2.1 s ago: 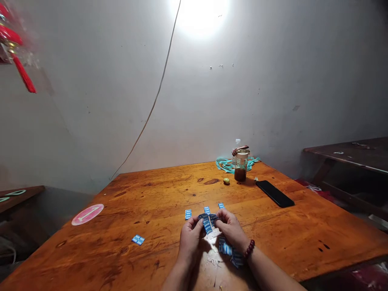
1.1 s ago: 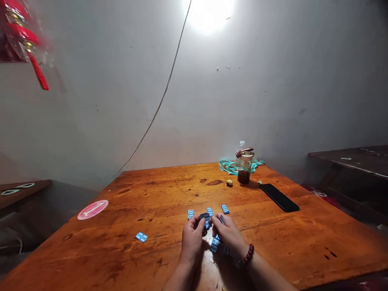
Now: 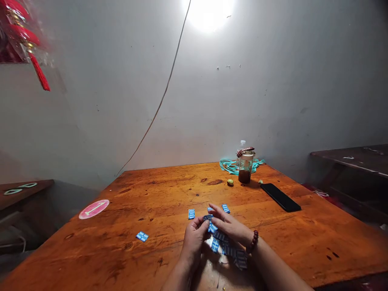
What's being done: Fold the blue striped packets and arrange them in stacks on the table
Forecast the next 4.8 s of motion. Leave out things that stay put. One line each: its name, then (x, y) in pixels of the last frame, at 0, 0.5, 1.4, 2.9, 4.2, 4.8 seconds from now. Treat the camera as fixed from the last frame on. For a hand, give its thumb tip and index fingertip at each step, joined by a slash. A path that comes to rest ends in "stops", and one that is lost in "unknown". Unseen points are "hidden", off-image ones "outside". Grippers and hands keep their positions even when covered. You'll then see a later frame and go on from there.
blue striped packet strip: (210, 223) (204, 219) (208, 221) (200, 216) (209, 219) (209, 220)
left hand: (212, 220)/(211, 220) (206, 217)/(205, 218) (210, 219)/(210, 220) (201, 215)/(200, 214) (209, 218)/(208, 218) (209, 218)/(208, 220)
right hand: (213, 218)/(209, 205) (222, 238)/(216, 229) (217, 221)/(212, 228) (217, 226)/(213, 224) (212, 214)/(213, 219) (212, 214)/(215, 218)

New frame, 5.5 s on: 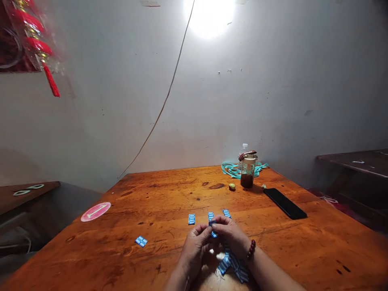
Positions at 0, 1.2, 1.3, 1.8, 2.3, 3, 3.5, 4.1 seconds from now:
blue striped packet strip: (213, 230) (211, 224) (212, 224) (209, 229) (213, 228) (192, 244) (190, 243) (190, 239)
left hand: (211, 226)/(212, 229) (212, 227)/(213, 225) (211, 226)/(213, 226) (205, 223)/(209, 226) (213, 228)/(214, 233) (191, 229)/(193, 224) (192, 250)/(199, 240) (189, 235)/(192, 228)
right hand: (213, 227)/(212, 225) (214, 222)/(212, 224) (214, 222)/(212, 221) (213, 225)/(210, 227) (214, 225)/(214, 226) (217, 225)/(220, 226) (216, 226)/(219, 227) (217, 231)/(216, 233)

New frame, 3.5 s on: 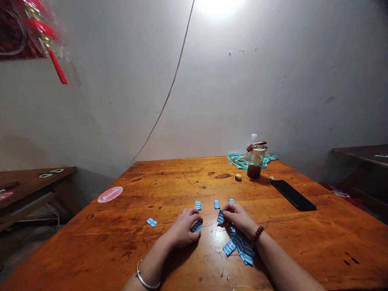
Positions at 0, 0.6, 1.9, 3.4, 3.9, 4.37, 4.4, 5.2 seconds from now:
left hand: (198, 233)/(205, 224) (196, 219)/(198, 213) (192, 228)/(192, 224) (194, 228)/(193, 224) (187, 212)/(187, 211) (210, 220)/(212, 217) (213, 221)/(214, 217) (226, 228)/(226, 224)
right hand: (222, 213)/(224, 214) (222, 217)/(221, 219) (201, 227)/(200, 222) (203, 227)/(203, 223) (218, 209)/(217, 204) (235, 222)/(232, 220) (232, 221)/(230, 219) (237, 233)/(233, 225)

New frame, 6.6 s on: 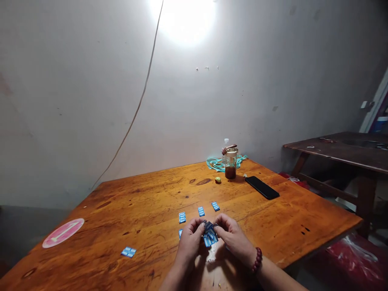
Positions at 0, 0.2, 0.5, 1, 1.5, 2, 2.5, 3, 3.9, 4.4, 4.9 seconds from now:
bunch of blue striped packets: (209, 234) (210, 229) (209, 232) (206, 228) (211, 228) (209, 227) (204, 226) (203, 224) stops
left hand: (206, 223)/(207, 224) (205, 221)/(210, 224) (209, 226)/(209, 227) (201, 220)/(201, 220) (210, 225)/(212, 225) (210, 225)/(211, 223) (202, 221)/(200, 225) (201, 219)/(203, 221) (202, 221)/(206, 219) (206, 226)/(208, 220) (202, 222)/(201, 218)
right hand: (214, 226)/(215, 231) (214, 224)/(213, 227) (212, 226)/(212, 229) (216, 226)/(215, 222) (215, 224)/(216, 227) (215, 224)/(216, 227) (208, 218)/(203, 219) (207, 216)/(210, 219) (205, 220)/(206, 224) (204, 222)/(206, 225) (204, 219)/(209, 222)

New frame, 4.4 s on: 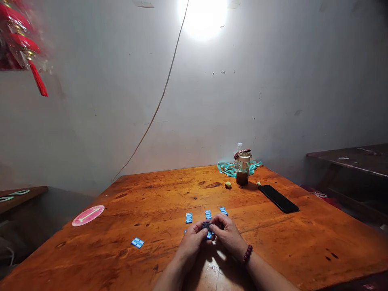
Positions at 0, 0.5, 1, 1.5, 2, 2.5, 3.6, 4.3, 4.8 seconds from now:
bunch of blue striped packets: (207, 227) (207, 227) (198, 222) (207, 225) (206, 222) (206, 222) (205, 223) (196, 219) (194, 222)
blue striped packet: hidden hidden (213, 219) (221, 228) (229, 237) (230, 234) hidden (205, 212) (203, 219)
left hand: (212, 228)/(215, 223) (208, 224)/(207, 220) (203, 219)/(202, 219) (211, 225)/(209, 219) (208, 224)/(209, 222) (210, 224)/(210, 224) (208, 223)/(208, 222) (201, 219)/(198, 217) (201, 219)/(199, 220)
right hand: (210, 224)/(212, 228) (211, 221)/(215, 225) (215, 217)/(217, 221) (210, 224)/(212, 227) (239, 241)/(236, 234) (233, 239)/(229, 230) (243, 252)/(239, 249) (208, 211)/(210, 216) (204, 222)/(205, 222)

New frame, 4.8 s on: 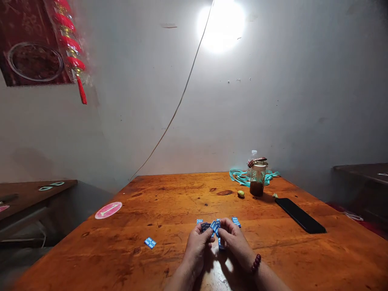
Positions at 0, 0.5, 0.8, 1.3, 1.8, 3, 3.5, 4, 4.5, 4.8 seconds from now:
bunch of blue striped packets: (206, 228) (208, 227) (205, 226) (211, 227) (211, 228) (211, 227) (217, 230) (219, 234) (217, 231) (216, 232)
left hand: (214, 226)/(211, 227) (212, 226)/(209, 224) (213, 227)/(209, 224) (212, 225)/(211, 224) (210, 224)/(210, 223) (218, 228)/(216, 227) (223, 233)/(224, 230) (220, 232)/(223, 227) (218, 231)/(218, 226) (218, 232)/(217, 227)
right hand: (217, 229)/(218, 229) (219, 223)/(222, 230) (216, 226)/(219, 233) (218, 225)/(222, 230) (220, 223)/(223, 228) (217, 230)/(220, 232) (216, 233)/(217, 222) (219, 229)/(222, 228) (221, 223)/(225, 228) (221, 222)/(226, 228)

